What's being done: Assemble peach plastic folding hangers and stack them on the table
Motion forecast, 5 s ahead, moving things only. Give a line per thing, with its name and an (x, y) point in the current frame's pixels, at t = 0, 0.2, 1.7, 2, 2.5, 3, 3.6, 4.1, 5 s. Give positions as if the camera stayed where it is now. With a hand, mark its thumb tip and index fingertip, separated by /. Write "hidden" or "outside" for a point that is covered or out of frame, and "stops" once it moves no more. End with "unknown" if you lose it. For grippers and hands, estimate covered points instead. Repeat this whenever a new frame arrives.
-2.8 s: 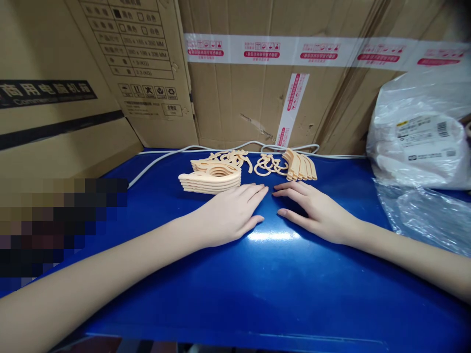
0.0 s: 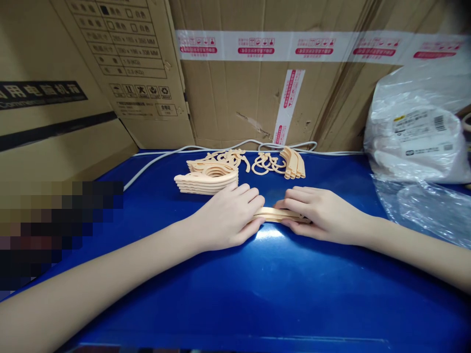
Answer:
peach plastic hanger arm: (277, 211) (275, 210) (272, 207) (272, 209) (273, 215) (275, 216) (268, 216) stops
peach plastic hanger hook: (258, 168) (258, 168) (254, 169) (259, 183) (274, 197) stops
left hand: (265, 218)/(254, 216) (263, 218)/(254, 217) (261, 213)/(258, 210) (259, 214)/(257, 213) (255, 217)/(258, 220) (252, 223)/(260, 222) (232, 146)/(228, 146) (235, 157)/(227, 155) (243, 145)/(238, 150)
right hand: (286, 223)/(276, 212) (285, 222)/(274, 212) (261, 174)/(260, 176) (269, 189)/(269, 193) (292, 208)/(287, 210) (293, 208)/(287, 207) stops

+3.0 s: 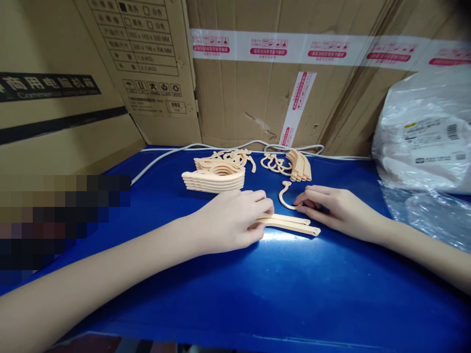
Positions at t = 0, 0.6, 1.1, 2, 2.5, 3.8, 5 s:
pair of small peach plastic clips: hidden hidden hidden (246, 152) (244, 156) (264, 195) (267, 190)
left hand: (261, 223)/(268, 222) (242, 145)/(237, 145) (242, 157)/(235, 154) (251, 145)/(246, 150) (251, 155)/(242, 144) (279, 179)/(283, 180) (252, 205)/(256, 202)

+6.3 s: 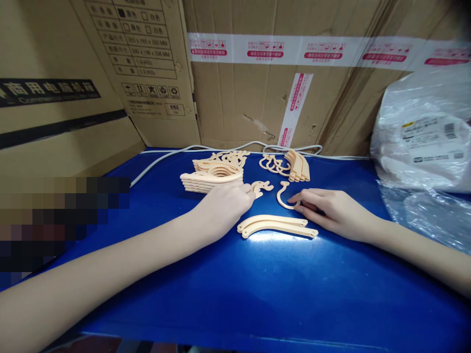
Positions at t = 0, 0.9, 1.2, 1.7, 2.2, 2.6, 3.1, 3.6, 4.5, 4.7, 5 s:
peach plastic hanger arm: (278, 227) (278, 227) (278, 227) (278, 227) (281, 227) (291, 223) (299, 236) (304, 230) (242, 200) (256, 206) (256, 206)
peach plastic hanger hook: (280, 196) (282, 195) (286, 200) (288, 200) (300, 208) (311, 190) (296, 171) (292, 173) stops
pair of small peach plastic clips: (258, 188) (262, 191) (266, 193) stops
left hand: (249, 201)/(247, 206) (245, 201)/(260, 202) (253, 205)/(264, 206) (260, 207)/(259, 206) (258, 228)/(259, 224) (273, 225)/(269, 223) (275, 229)/(269, 226) (280, 222)/(274, 218) (272, 210)/(266, 208) (270, 222)/(261, 209) (267, 217)/(259, 212)
right hand: (300, 209)/(290, 207) (300, 208)/(294, 208) (297, 215)/(282, 196) (308, 198)/(286, 190) (309, 197)/(294, 199) (307, 189)/(302, 190) (289, 180)/(289, 187) (289, 186)/(290, 190) (288, 187)/(287, 194) (289, 188)/(288, 191) (287, 189)/(290, 189)

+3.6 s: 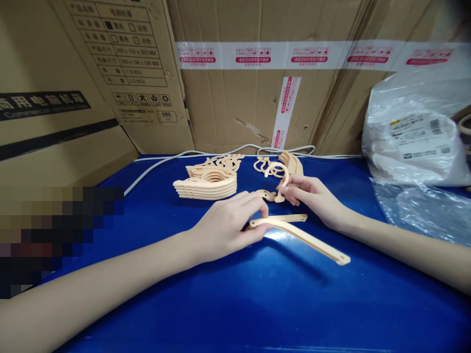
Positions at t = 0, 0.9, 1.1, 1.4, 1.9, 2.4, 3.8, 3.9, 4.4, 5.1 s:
peach plastic hanger arm: (298, 233) (235, 205) (250, 211) (250, 210) (250, 208) (253, 208) (261, 213) stops
peach plastic hanger hook: (283, 176) (281, 180) (282, 180) (282, 180) (283, 183) (281, 181) (281, 186) stops
left hand: (271, 227)/(266, 223) (263, 215)/(258, 213) (262, 227)/(254, 214) (260, 222)/(252, 217) (256, 214)/(253, 211) (259, 214)/(260, 211) (260, 220)/(265, 211) (260, 220)/(266, 210) (261, 219)/(266, 208) (262, 220)/(264, 207)
right hand: (280, 189)/(281, 193) (279, 191)/(279, 198) (280, 191)/(279, 195) (279, 193)/(281, 192) (277, 197)/(279, 196) (279, 192)/(276, 175) (278, 198)/(276, 182) (278, 198)/(276, 182) (279, 196)/(269, 176) (277, 195)/(267, 175)

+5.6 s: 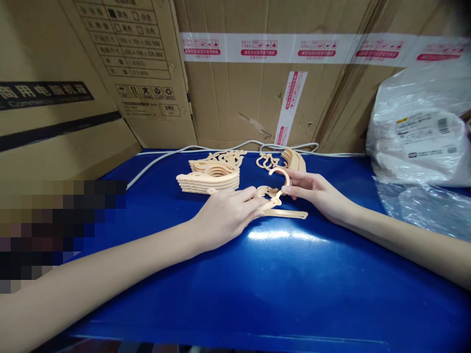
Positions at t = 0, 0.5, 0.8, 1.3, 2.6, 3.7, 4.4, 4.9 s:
peach plastic hanger arm: (264, 208) (264, 207) (265, 207) (265, 207) (249, 212) (232, 225) (230, 231) (230, 230)
peach plastic hanger hook: (285, 179) (285, 179) (284, 180) (284, 182) (272, 181) (261, 182) (268, 188) (265, 189)
left hand: (264, 213)/(270, 203) (266, 213)/(269, 203) (267, 214)/(266, 203) (267, 212)/(266, 204) (267, 205)/(267, 211) (263, 199)/(270, 206) (267, 211)/(274, 210) (267, 212)/(269, 210)
right hand: (282, 190)/(270, 171) (282, 189)/(270, 171) (282, 189)/(271, 171) (280, 191)/(268, 173) (282, 207)/(278, 215) (272, 217)/(273, 217) (273, 220)/(277, 215) (274, 223)/(281, 219)

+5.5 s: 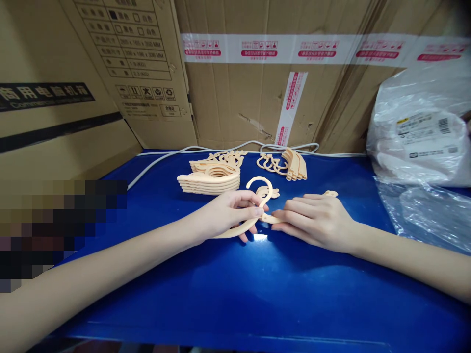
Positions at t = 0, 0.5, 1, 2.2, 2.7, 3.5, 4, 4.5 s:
peach plastic hanger arm: (233, 232) (234, 233) (238, 229) (248, 223) (251, 222) (270, 225) (292, 227) (302, 229)
peach plastic hanger arm: (285, 218) (286, 220) (286, 218) (294, 201) (282, 195) (288, 182) (282, 177) (281, 180)
peach plastic hanger hook: (267, 187) (270, 188) (272, 188) (276, 193) (272, 190) (279, 184) (288, 189) (289, 190)
left hand: (270, 213)/(266, 214) (272, 215)/(272, 214) (266, 211)/(276, 212) (277, 222)/(276, 219) (275, 223)/(279, 215) (268, 232)/(263, 229) (266, 222)/(265, 222) (268, 226)/(268, 198)
right hand: (276, 226)/(282, 221) (277, 228)/(285, 225) (277, 225)/(286, 223) (273, 225)/(284, 203) (283, 205)/(288, 193) (287, 190)/(285, 188) (294, 187)/(291, 186) (289, 187)/(286, 187)

